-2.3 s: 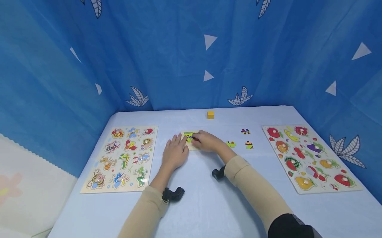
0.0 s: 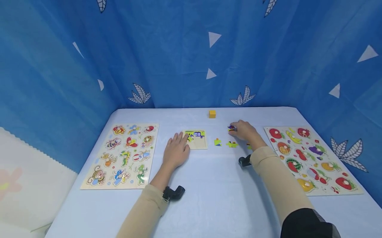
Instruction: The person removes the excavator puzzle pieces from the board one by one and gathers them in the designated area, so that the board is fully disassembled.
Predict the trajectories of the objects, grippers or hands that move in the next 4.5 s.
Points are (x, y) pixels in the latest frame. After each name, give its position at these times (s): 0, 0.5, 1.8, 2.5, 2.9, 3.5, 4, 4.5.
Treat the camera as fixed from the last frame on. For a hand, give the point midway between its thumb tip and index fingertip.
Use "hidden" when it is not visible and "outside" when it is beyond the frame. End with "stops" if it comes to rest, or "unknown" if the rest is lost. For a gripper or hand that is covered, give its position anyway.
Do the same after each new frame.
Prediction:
green and orange jigsaw piece: (190, 139) (190, 139) (190, 139) (187, 139) (187, 139) (187, 139) (189, 139) (203, 133)
right hand: (231, 129) (215, 127) (188, 139) (189, 139) (189, 141) (189, 141) (191, 143) (205, 134)

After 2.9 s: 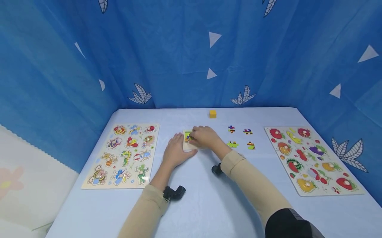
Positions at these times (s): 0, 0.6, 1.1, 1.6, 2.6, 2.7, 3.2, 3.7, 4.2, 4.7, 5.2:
green and orange jigsaw piece: (188, 139) (188, 139) (190, 139) (204, 133) (219, 129) (219, 129) hidden hidden hidden hidden (220, 129)
right hand: (190, 141) (190, 141) (192, 143) (206, 134) (222, 131) (221, 131) (207, 133) (200, 134) (201, 136) (201, 136) (203, 138)

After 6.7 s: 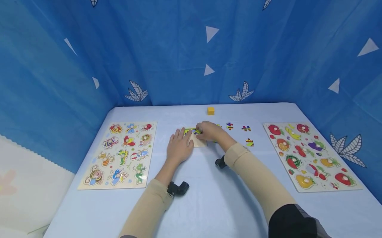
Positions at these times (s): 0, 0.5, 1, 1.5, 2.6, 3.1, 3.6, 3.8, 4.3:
green jigsaw corner piece with dark markings: (199, 130) (202, 128) (237, 115) (245, 115) hidden (244, 119) stops
right hand: (195, 134) (199, 130) (236, 114) (245, 115) (232, 113) (202, 127) (196, 132) stops

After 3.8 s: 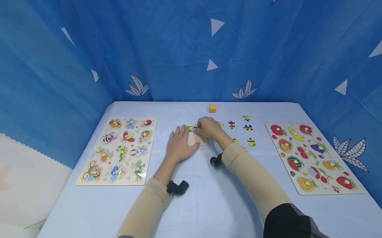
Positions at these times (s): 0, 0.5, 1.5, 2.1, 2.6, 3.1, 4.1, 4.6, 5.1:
jigsaw piece with blue cab window: (195, 129) (195, 128) (226, 114) (231, 114) stops
lime green jigsaw corner piece: (190, 128) (190, 128) (190, 128) (190, 128) (190, 128) (190, 128) (187, 130) (186, 130) (203, 121)
right hand: (196, 131) (196, 131) (228, 113) (234, 114) (228, 111) (202, 121) (188, 132) (188, 130) (204, 119)

